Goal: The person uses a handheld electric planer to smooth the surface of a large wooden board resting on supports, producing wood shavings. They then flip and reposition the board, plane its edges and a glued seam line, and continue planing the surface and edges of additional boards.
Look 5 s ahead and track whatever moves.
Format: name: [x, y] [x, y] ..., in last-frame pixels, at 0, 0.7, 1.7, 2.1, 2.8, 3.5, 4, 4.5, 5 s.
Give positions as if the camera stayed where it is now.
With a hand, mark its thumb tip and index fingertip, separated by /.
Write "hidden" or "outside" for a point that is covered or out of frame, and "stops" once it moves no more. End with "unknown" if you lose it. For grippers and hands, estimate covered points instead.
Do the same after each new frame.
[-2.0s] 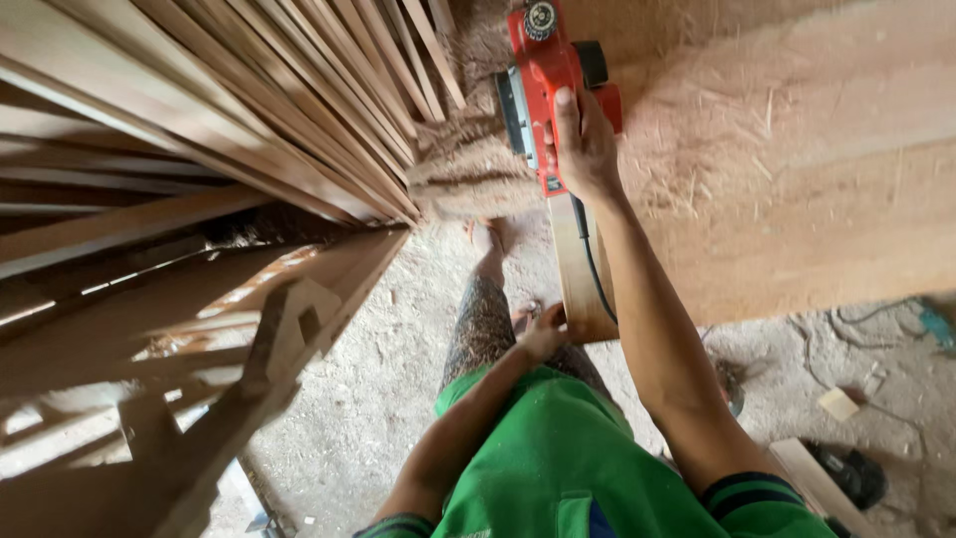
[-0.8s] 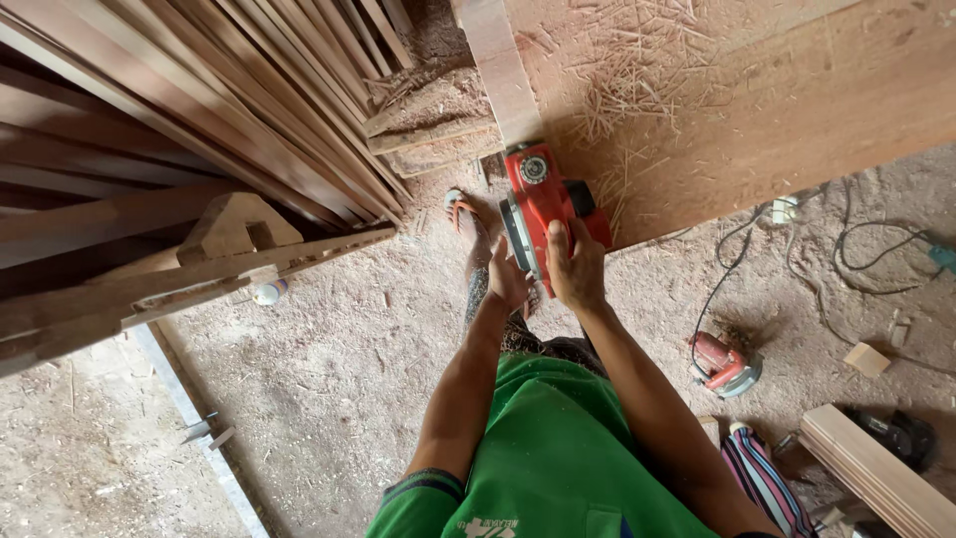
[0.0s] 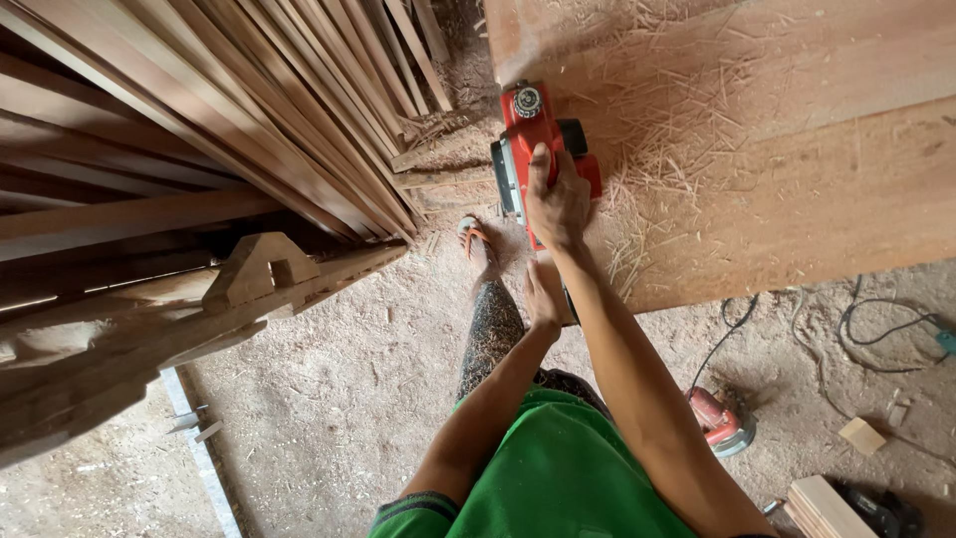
red electric hand planer: [538, 149] [505, 28] outside [554, 229] [714, 235] [663, 214] [667, 208] [686, 256] [618, 309]
left hand: [528, 260]/[532, 259] [533, 259]/[529, 249] [532, 266]/[547, 261] [487, 276]/[509, 272] [641, 217]/[646, 174] [608, 212]/[595, 218] [574, 135]/[581, 133] [522, 244]/[529, 243] [521, 257]/[546, 269]
right hand: [537, 137]/[540, 150] outside/[503, 7] outside [563, 249]/[552, 261] [626, 259]/[658, 254] [600, 265]/[608, 268] [592, 263]/[606, 250] [685, 251]/[677, 279] [625, 321]/[613, 338]

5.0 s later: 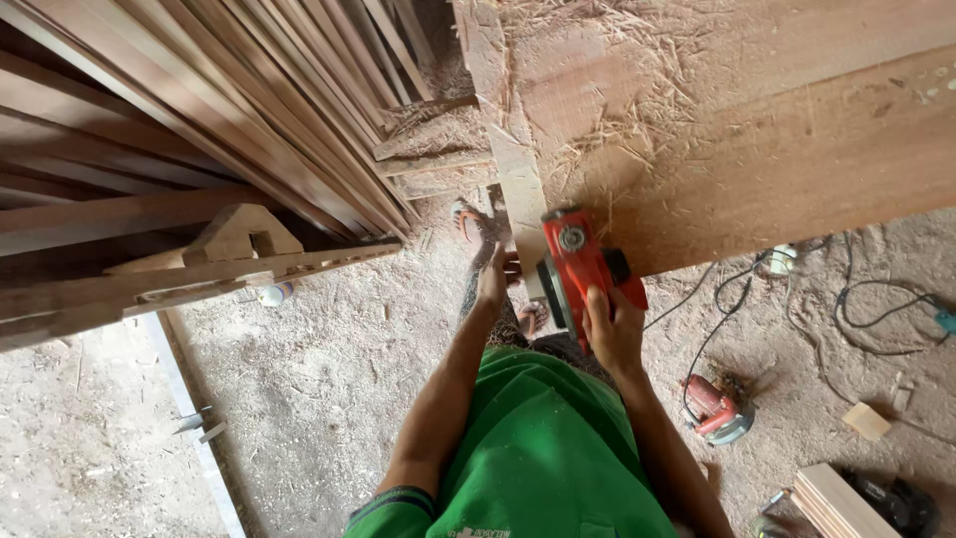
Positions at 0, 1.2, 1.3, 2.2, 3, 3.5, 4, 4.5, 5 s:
red electric hand planer: [586, 278] [497, 4] [514, 63] [564, 231] [520, 73] outside outside outside [552, 198]
left hand: [498, 237]/[525, 250] [519, 234]/[521, 229] [512, 233]/[520, 228] [522, 230]/[529, 224] [556, 244]/[515, 238] [559, 248]/[513, 244] [564, 254]/[518, 244] [528, 237]/[519, 234] [494, 236]/[523, 229]
right hand: [592, 288]/[584, 308] outside [524, 46]/[510, 63] [581, 240]/[569, 259] [530, 45]/[520, 83] outside outside outside [564, 224]/[559, 236]

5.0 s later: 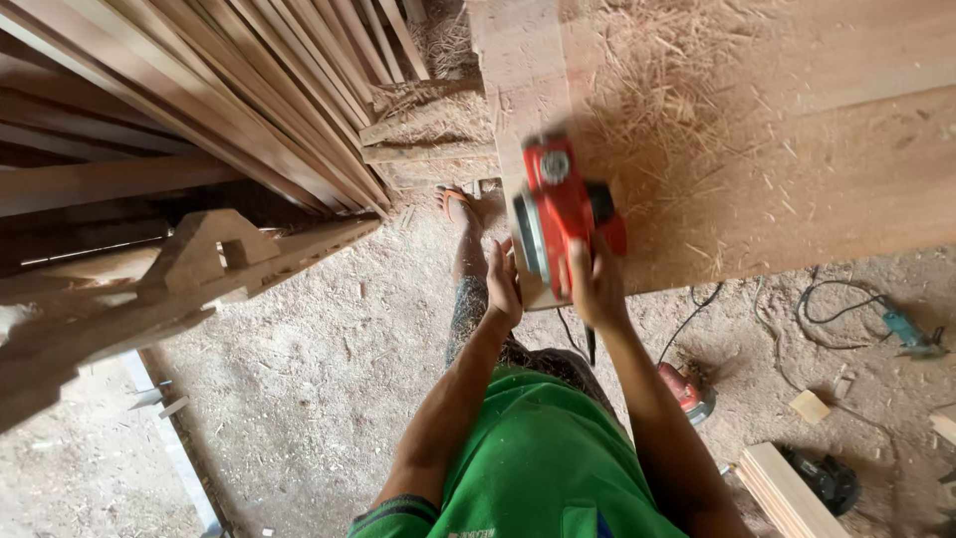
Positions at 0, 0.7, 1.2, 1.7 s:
red electric hand planer: [563, 209] [568, 215] [534, 11] outside
left hand: [492, 237]/[521, 227] [513, 239]/[537, 231] [561, 253]/[516, 242] [539, 245]/[520, 238]
right hand: [575, 241]/[566, 249] [575, 230]/[570, 243] outside outside

